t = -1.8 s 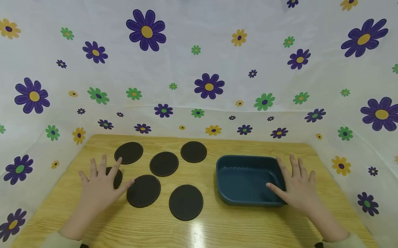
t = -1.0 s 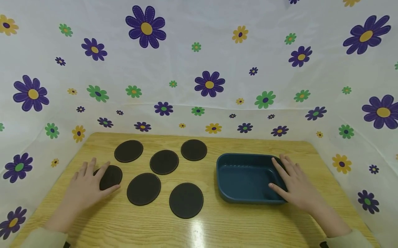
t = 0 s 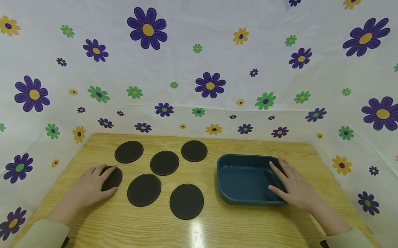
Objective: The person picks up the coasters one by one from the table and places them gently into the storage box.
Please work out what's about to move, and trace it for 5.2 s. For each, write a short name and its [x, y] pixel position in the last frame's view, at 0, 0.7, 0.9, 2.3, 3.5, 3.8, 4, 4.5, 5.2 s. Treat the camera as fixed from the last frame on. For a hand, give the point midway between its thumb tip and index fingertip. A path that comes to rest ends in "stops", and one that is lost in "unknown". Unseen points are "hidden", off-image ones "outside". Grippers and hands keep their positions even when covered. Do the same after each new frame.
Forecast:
round black coaster: [109, 178] [108, 178] [112, 174] [172, 162] [233, 173] [239, 174] [241, 177] [238, 182] [237, 182]
left hand: [122, 176] [121, 175] [124, 171] [182, 161] [242, 174] [247, 176] [250, 178] [250, 180] [240, 174]

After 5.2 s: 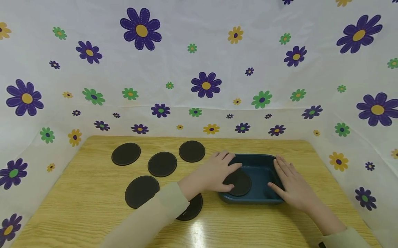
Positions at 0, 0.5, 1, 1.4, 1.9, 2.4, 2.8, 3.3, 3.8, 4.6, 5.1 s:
round black coaster: [126, 154] [126, 154] [126, 154] [126, 154] [126, 154] [126, 154] [128, 154] [129, 153] [129, 154] [129, 157] [142, 155]
left hand: [238, 174] [211, 167] [184, 161] [165, 157] [150, 157] [141, 157] [139, 154] [140, 153] [140, 154] [140, 157] [152, 155]

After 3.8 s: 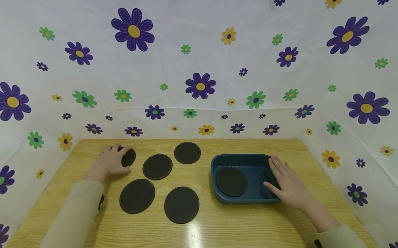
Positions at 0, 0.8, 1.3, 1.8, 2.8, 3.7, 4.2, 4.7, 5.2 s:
round black coaster: [123, 157] [123, 160] [136, 157] [156, 156] [207, 159] [232, 170] [234, 178] [232, 181] [232, 181]
left hand: [134, 156] [135, 160] [147, 158] [166, 157] [215, 162] [240, 173] [242, 179] [238, 178] [228, 176]

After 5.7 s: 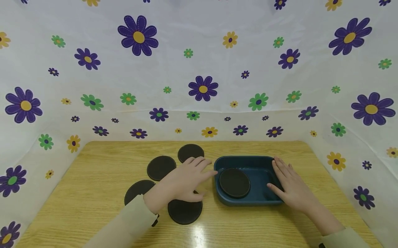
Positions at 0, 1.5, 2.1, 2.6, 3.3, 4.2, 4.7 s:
round black coaster: [185, 206] [186, 206] [186, 205] [186, 201] [190, 188] [219, 177] [233, 178]
left hand: [213, 180] [200, 206] [199, 206] [198, 204] [201, 190] [228, 179] [242, 179]

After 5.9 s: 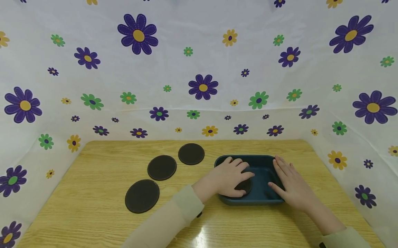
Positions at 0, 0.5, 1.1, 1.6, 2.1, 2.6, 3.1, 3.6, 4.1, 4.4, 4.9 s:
left hand: [250, 181] [242, 179] [221, 182] [202, 186] [183, 190] [170, 194] [162, 196] [158, 196] [157, 195] [156, 196] [162, 194]

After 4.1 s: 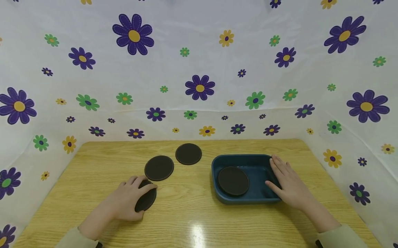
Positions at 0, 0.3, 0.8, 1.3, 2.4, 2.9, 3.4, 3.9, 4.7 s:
round black coaster: [141, 196] [140, 196] [146, 195] [159, 191] [191, 178] [207, 171] [226, 170] [234, 175] [233, 180]
left hand: [154, 196] [153, 196] [159, 195] [171, 191] [201, 180] [215, 173] [233, 173] [242, 177] [242, 179]

